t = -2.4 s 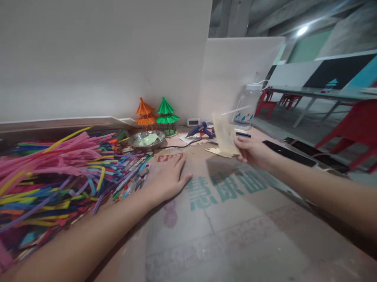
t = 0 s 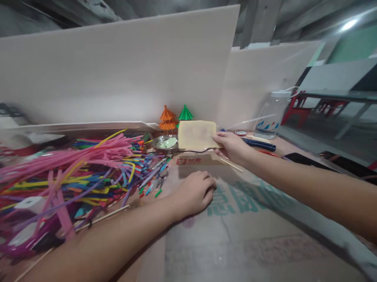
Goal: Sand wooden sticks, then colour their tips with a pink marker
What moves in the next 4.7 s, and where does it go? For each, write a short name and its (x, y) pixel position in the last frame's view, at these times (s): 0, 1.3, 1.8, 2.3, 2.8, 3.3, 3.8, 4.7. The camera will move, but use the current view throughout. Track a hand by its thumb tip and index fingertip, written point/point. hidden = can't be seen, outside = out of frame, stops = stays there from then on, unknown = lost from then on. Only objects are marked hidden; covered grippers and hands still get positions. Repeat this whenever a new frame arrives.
beige sandpaper sheet: (198, 136) (164, 144) (173, 143) (168, 135) (168, 137) (168, 145) (173, 147) (163, 146)
pale green paper octagon: (169, 143) (169, 143) (169, 143) (169, 143) (174, 138) (178, 134) stops
left hand: (211, 191)/(214, 191) (207, 181)/(215, 181) (161, 152)/(163, 146) (153, 144)/(155, 142) (153, 146)/(156, 145) (152, 147)/(155, 147) (165, 147)/(168, 146) (141, 131)/(145, 131)

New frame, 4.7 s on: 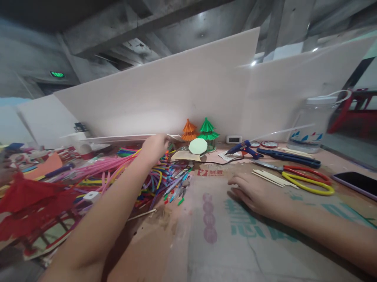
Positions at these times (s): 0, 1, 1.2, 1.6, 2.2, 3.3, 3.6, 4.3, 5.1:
pile of coloured pipe cleaners: (115, 172) (116, 172) (118, 171) (114, 172) (113, 174) (133, 176) stops
clear plastic marker case: hidden (147, 147) (147, 147) (144, 148) (134, 142) (272, 186) (276, 188) (279, 192) (300, 203)
left hand: (168, 142)/(170, 142) (160, 162)/(153, 159) (161, 164)/(153, 162) (161, 165)/(152, 160) (161, 165)/(154, 160) (226, 167)/(219, 164) (229, 170)/(220, 163) (224, 171)/(212, 167) (225, 196)/(219, 198)
right hand: (233, 189)/(230, 190) (158, 156)/(154, 150) (155, 158)/(150, 155) (152, 157)/(149, 156) (144, 140)/(149, 136) (291, 170)/(293, 165) unknown

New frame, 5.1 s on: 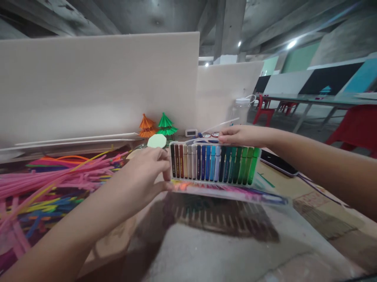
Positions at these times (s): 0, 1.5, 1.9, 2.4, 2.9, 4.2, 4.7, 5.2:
clear plastic marker case: (215, 174) (217, 175) (218, 176) (218, 176) (220, 176) (214, 175) (210, 173) (216, 194)
pink marker: hidden (227, 202) (227, 202) (227, 202) hidden (223, 209) (232, 190) (164, 122)
pink marker cap: hidden (231, 215) (231, 215) hidden hidden hidden (234, 190) (164, 122)
left hand: (171, 184)/(166, 187) (236, 223)/(225, 185) (245, 235)/(229, 188) (239, 232)/(230, 191) (239, 230)/(234, 190) (224, 224)/(233, 186) (243, 196)/(233, 193) (165, 125)/(165, 126)

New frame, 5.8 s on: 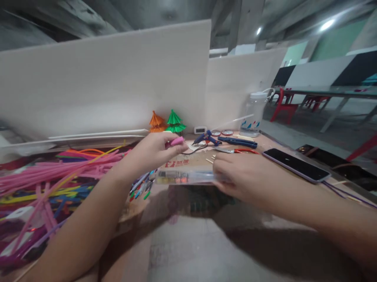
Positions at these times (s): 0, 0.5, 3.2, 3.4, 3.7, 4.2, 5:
clear plastic marker case: (191, 177) (210, 161) hidden (89, 158) stops
pink marker: (176, 142) (178, 146) (141, 108) (142, 126) (209, 143) (234, 160) (202, 164)
pink marker cap: (178, 141) (178, 146) (146, 107) (135, 101) (187, 140) hidden hidden
bunch of short wooden sticks: (211, 160) (211, 160) (211, 160) (211, 160) (211, 160) (211, 160) (190, 166)
left hand: (188, 146)/(174, 154) (183, 150)/(187, 144) (146, 109)/(154, 110) (143, 100)/(144, 107) (201, 135)/(196, 142) (185, 165)/(184, 167) (175, 164)/(179, 163)
right hand: (214, 177)/(218, 179) (224, 134)/(224, 142) unknown

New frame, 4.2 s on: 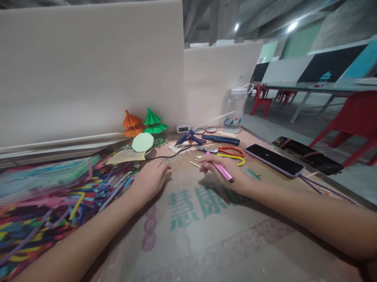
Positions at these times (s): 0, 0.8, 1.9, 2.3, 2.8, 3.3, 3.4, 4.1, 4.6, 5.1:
pink marker: (220, 168) (188, 171) (194, 172) (198, 172) (198, 176) (200, 173) (199, 171) (197, 171) (197, 171) (198, 168)
bunch of short wooden sticks: (197, 163) (175, 174) (169, 174) stops
short wooden stick: hidden hidden (187, 189) (185, 211) (183, 203) (186, 202) stops
left hand: (169, 173)/(167, 174) (158, 172)/(163, 169) (174, 190)/(182, 190) (184, 207)/(189, 205) (184, 212)/(189, 203) (182, 212)/(189, 204) stops
right hand: (207, 162)/(205, 166) (187, 174)/(184, 175) (186, 176)/(186, 174) (184, 173)/(186, 174) (184, 178)/(181, 178) (182, 179)/(185, 179) (183, 177)/(188, 177) (182, 177)/(188, 178) (183, 179)/(189, 179) (184, 174)/(188, 176)

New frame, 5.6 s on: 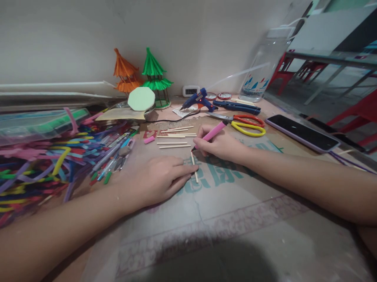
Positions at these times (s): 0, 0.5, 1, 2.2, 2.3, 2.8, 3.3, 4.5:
right hand: (192, 141)/(200, 143) (192, 140)/(200, 143) (194, 137)/(200, 141) (193, 140)/(199, 143) (193, 140)/(198, 143) (194, 145)/(200, 148) (194, 148)/(200, 150) (196, 142)/(200, 142)

